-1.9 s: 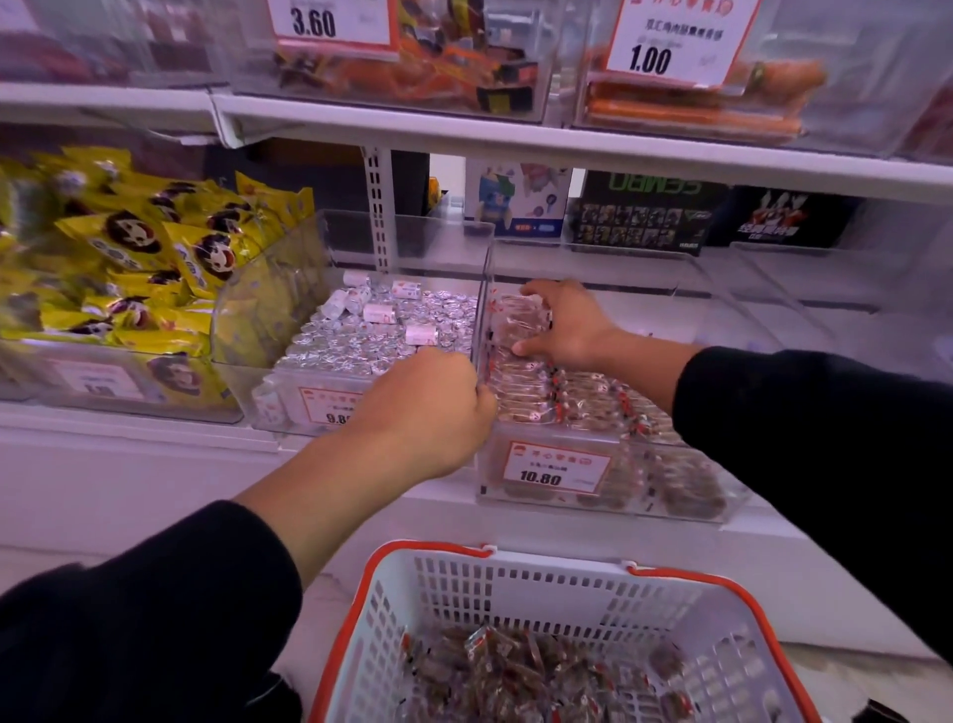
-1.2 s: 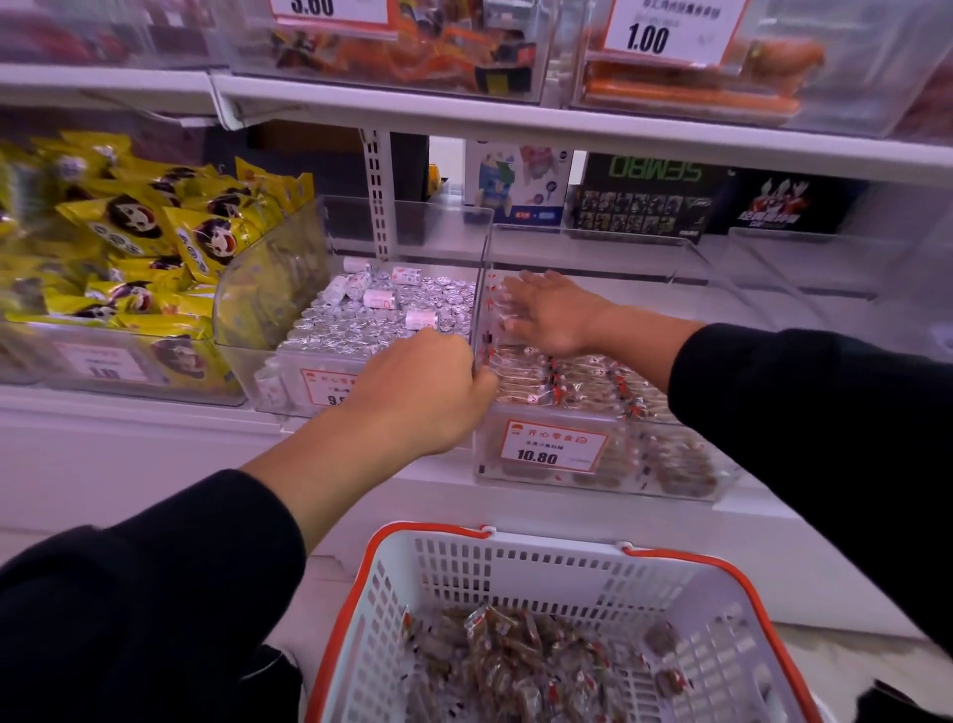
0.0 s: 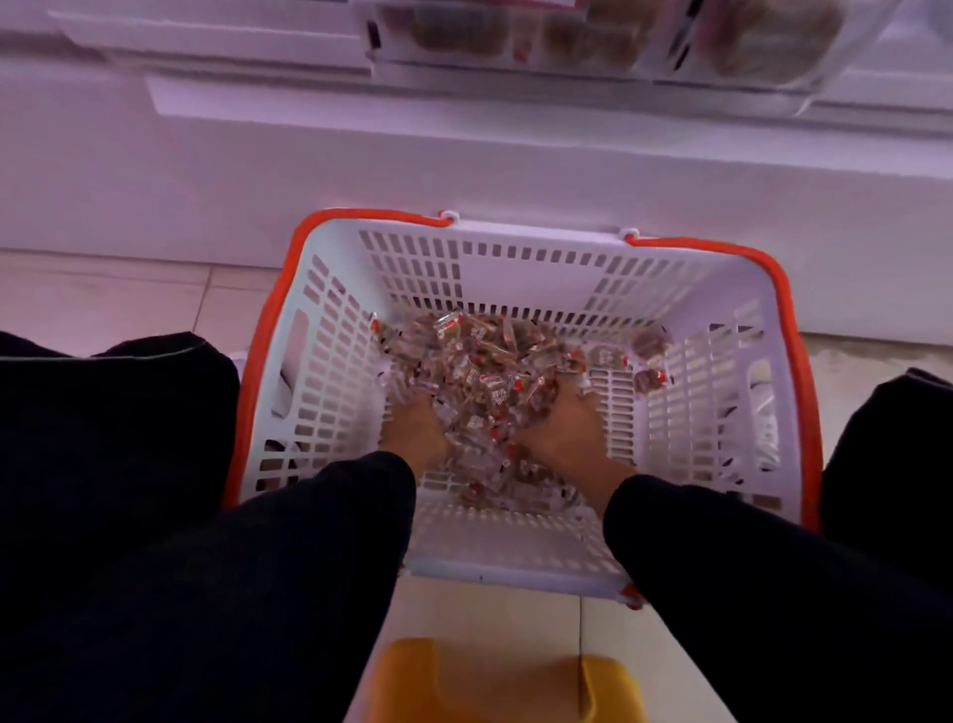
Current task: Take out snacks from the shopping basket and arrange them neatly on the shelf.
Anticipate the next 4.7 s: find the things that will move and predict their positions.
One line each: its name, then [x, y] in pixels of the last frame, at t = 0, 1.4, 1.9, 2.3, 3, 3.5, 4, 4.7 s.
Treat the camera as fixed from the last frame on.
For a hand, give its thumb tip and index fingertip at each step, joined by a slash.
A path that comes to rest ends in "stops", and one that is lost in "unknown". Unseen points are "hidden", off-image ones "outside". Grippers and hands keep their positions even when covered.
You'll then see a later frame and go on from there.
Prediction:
bunch of clear-wrapped brown snacks: hidden [453, 257] outside outside outside outside stops
left hand: [448, 448]/[426, 397] [486, 229]/[474, 270] unknown
right hand: [504, 419]/[554, 387] [563, 315]/[516, 264] unknown

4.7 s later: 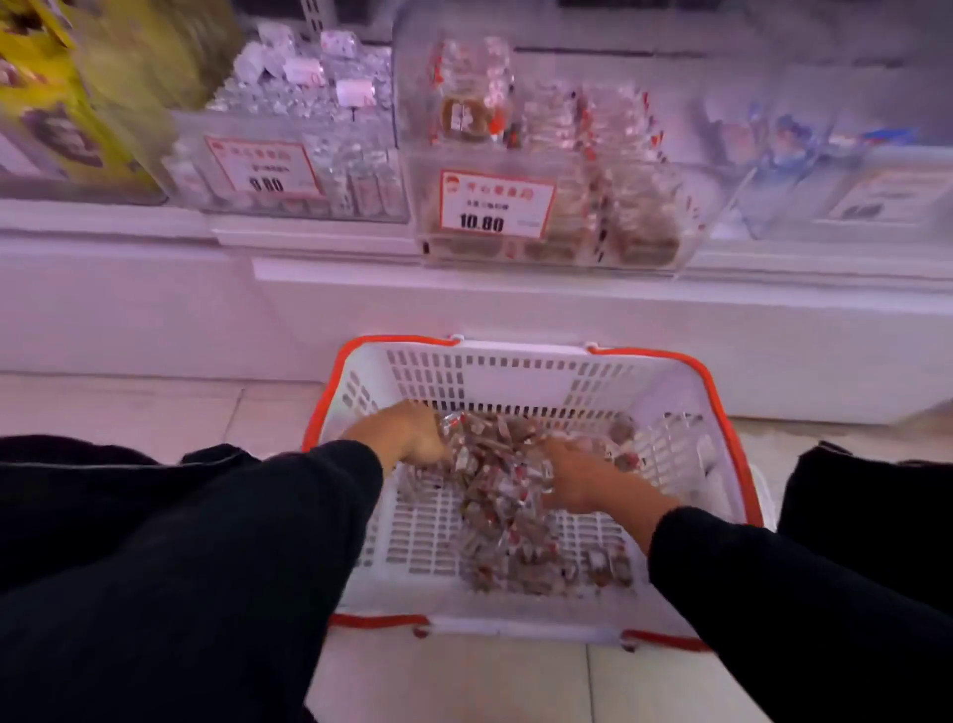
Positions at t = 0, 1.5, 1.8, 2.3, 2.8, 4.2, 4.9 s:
bunch of clear-wrapped brown snacks: hidden hidden hidden [467, 477] [470, 485] [579, 161] [578, 170]
left hand: [450, 453]/[438, 441] [484, 469]/[473, 492] [482, 479]/[484, 475] [445, 496]/[452, 471] [476, 498]/[461, 506] [584, 190]/[633, 173] [557, 236]/[564, 150]
right hand: [533, 490]/[541, 441] [550, 485]/[554, 487] [550, 457]/[561, 474] [528, 477]/[522, 474] [533, 469]/[541, 468] [616, 98]/[604, 54] [576, 231]/[556, 166]

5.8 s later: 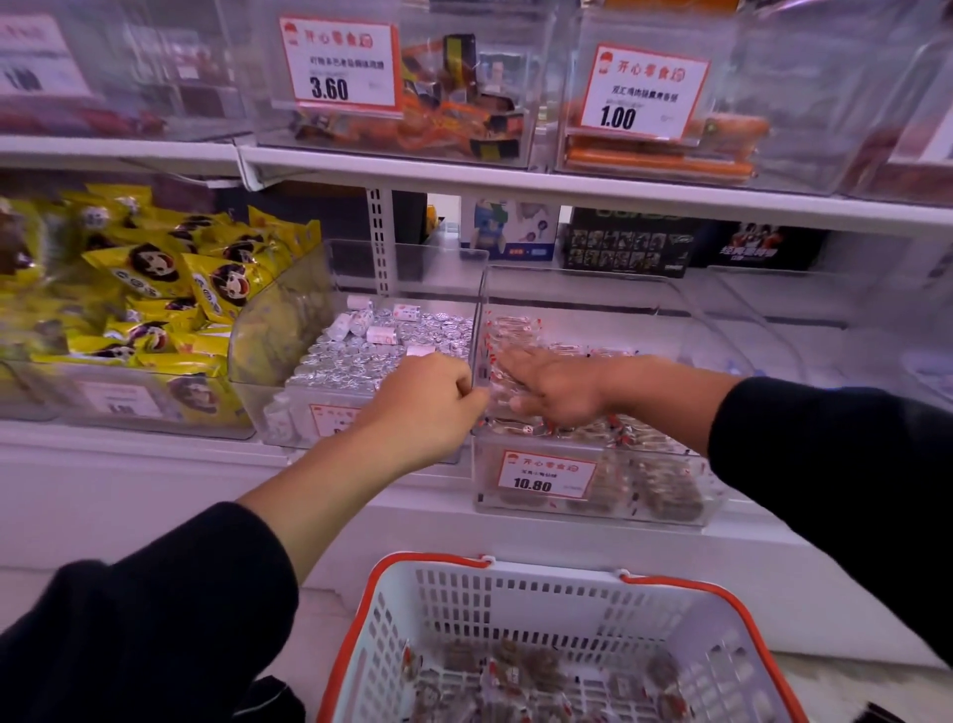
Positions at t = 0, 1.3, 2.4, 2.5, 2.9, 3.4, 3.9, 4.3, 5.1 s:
bunch of clear-wrapped brown snacks: hidden hidden [528, 625] [531, 574] [576, 533] [586, 544] [621, 508] [521, 390] [509, 399]
left hand: [482, 385]/[456, 411] outside [530, 614]/[559, 600] [536, 566]/[574, 556] [594, 490]/[633, 520] [622, 523]/[660, 493] [615, 438]/[611, 466] [487, 372]/[468, 388] [489, 377]/[462, 420]
right hand: [509, 406]/[499, 352] outside [594, 626]/[562, 598] [613, 591]/[582, 552] [631, 550]/[598, 502] [626, 545]/[583, 442] [655, 540]/[623, 491] [542, 398]/[534, 375] [514, 430]/[487, 380]

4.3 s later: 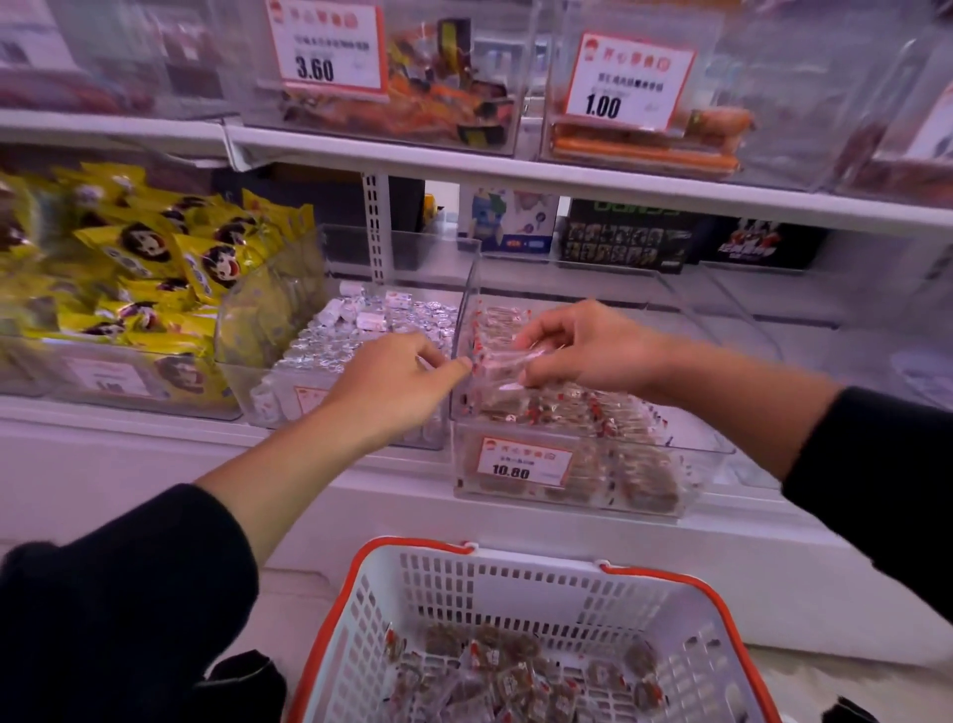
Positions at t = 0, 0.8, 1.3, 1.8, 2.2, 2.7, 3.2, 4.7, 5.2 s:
bunch of clear-wrapped brown snacks: [503, 379] [493, 388] [504, 407] hidden hidden hidden hidden hidden hidden
bunch of clear-wrapped brown snacks: hidden hidden hidden hidden hidden hidden outside [545, 687] [541, 676]
left hand: [469, 359]/[450, 375] [471, 364]/[442, 406] [455, 561]/[428, 586] outside outside outside outside [549, 699]/[559, 703] [541, 682]/[550, 683]
right hand: [523, 386]/[516, 364] [495, 417]/[472, 368] [486, 492]/[502, 520] outside outside outside outside [538, 669]/[531, 685] [541, 674]/[538, 674]

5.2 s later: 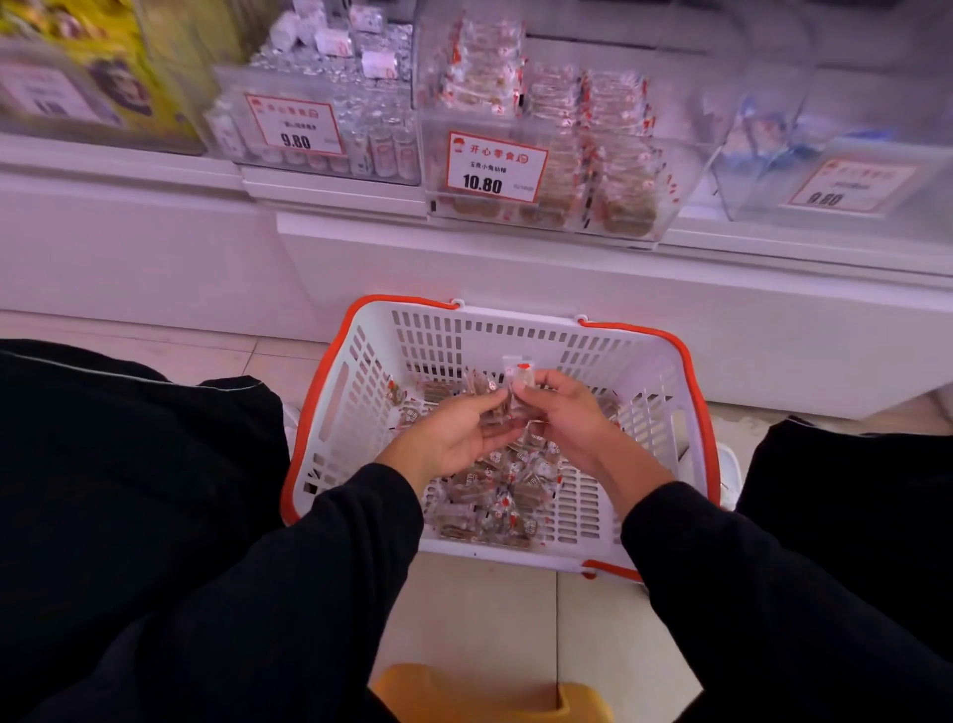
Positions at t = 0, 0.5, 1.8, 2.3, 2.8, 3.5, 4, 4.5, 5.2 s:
bunch of clear-wrapped brown snacks: [512, 391] [506, 386] [514, 47] [478, 76] [473, 88] [479, 97] hidden hidden hidden
left hand: [512, 395]/[521, 399] [515, 379]/[527, 387] outside/[528, 68] [466, 3]/outside [495, 75]/[490, 68] [456, 94]/[469, 95] [393, 469]/[384, 455] [389, 501]/[414, 476] [402, 497]/[406, 495]
right hand: [512, 386]/[510, 388] [512, 381]/[513, 381] [521, 80]/[524, 44] [477, 81]/[496, 86] [471, 122]/[481, 88] [494, 59]/[494, 65] [529, 470]/[543, 470] [500, 496]/[510, 500] [510, 487]/[514, 485]

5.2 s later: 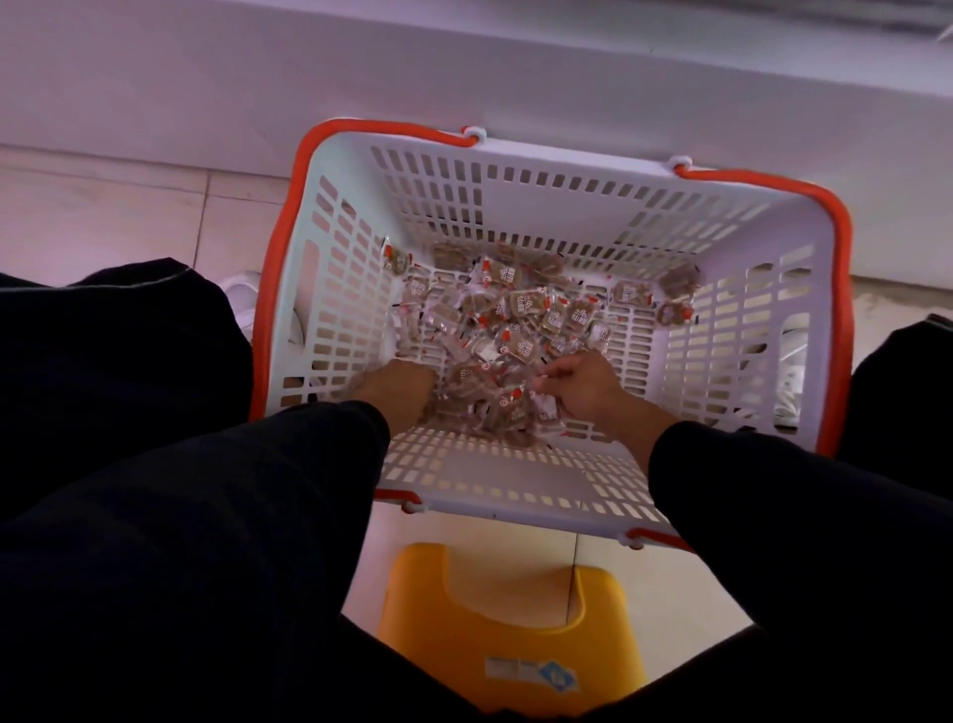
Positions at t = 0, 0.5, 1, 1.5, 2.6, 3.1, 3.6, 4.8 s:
bunch of clear-wrapped brown snacks: hidden [450, 377] [464, 407] [499, 368] hidden hidden hidden hidden
single clear-wrapped brown snack: [542, 397] [558, 372] [540, 380] [547, 376] hidden hidden hidden hidden
left hand: [411, 394]/[417, 387] [444, 395]/[436, 394] [453, 415]/[441, 421] [546, 324]/[538, 338] unknown
right hand: [540, 386]/[544, 381] [572, 370]/[570, 390] [547, 382]/[551, 398] [526, 349]/[522, 365] unknown

